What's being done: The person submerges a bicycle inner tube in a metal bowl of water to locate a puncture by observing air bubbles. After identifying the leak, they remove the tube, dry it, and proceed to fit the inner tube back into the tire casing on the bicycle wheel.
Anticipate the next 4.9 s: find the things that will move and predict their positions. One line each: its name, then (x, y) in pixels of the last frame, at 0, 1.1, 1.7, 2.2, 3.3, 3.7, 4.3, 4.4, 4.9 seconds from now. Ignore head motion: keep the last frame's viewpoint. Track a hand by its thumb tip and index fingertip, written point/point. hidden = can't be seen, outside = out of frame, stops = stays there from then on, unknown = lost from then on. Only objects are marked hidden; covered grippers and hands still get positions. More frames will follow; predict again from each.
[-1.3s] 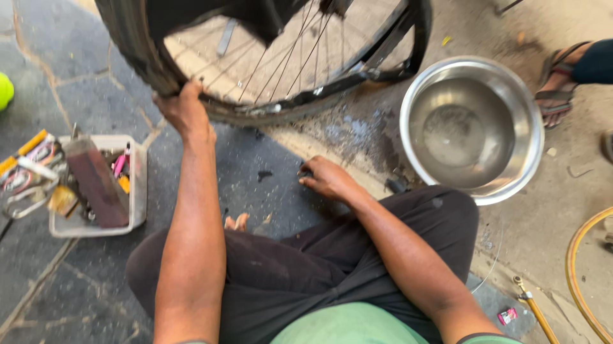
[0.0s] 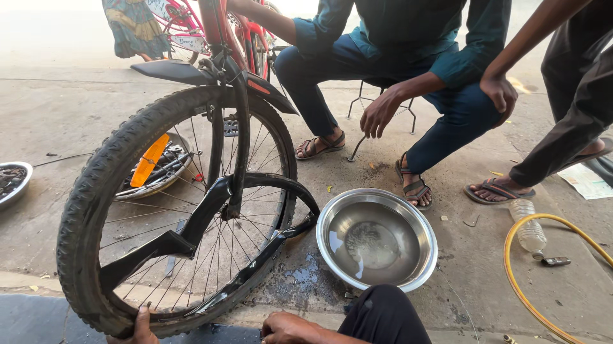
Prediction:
bicycle front wheel with black tire: (182, 212) hidden (192, 203) (188, 234) (209, 201) (207, 207) (202, 228) (199, 230) (197, 204)
black rubber inner tube: (283, 232) (283, 232) (283, 232) (283, 232) (283, 246) (283, 229) (280, 231) (278, 229) (274, 235)
right hand: (265, 343)/(266, 337) (264, 336)/(262, 333) outside/(264, 338) (241, 303)/(236, 284) (198, 314)/(196, 304) (237, 289)/(237, 273) (217, 300)/(221, 293) (204, 308)/(207, 296) (177, 313)/(166, 306)

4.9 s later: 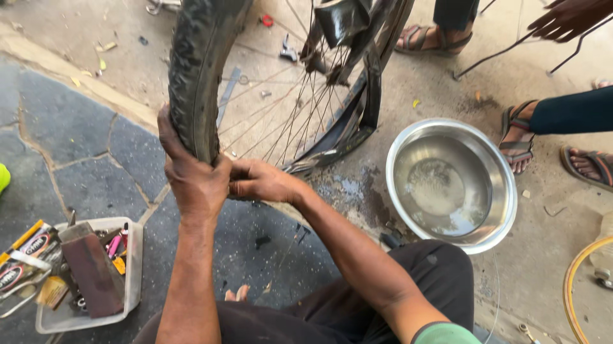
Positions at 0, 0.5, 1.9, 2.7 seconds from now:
bicycle front wheel with black tire: (278, 72) (292, 53) (314, 71) (288, 79)
black rubber inner tube: (350, 143) (355, 130) (337, 174) (327, 154)
left hand: (218, 151)/(157, 107) (224, 149)/(183, 123) (265, 90)/(213, 60) (248, 151)/(188, 125)
right hand: (228, 190)/(215, 176) (287, 180)/(288, 166) (266, 206)/(259, 194) (343, 137)/(334, 117)

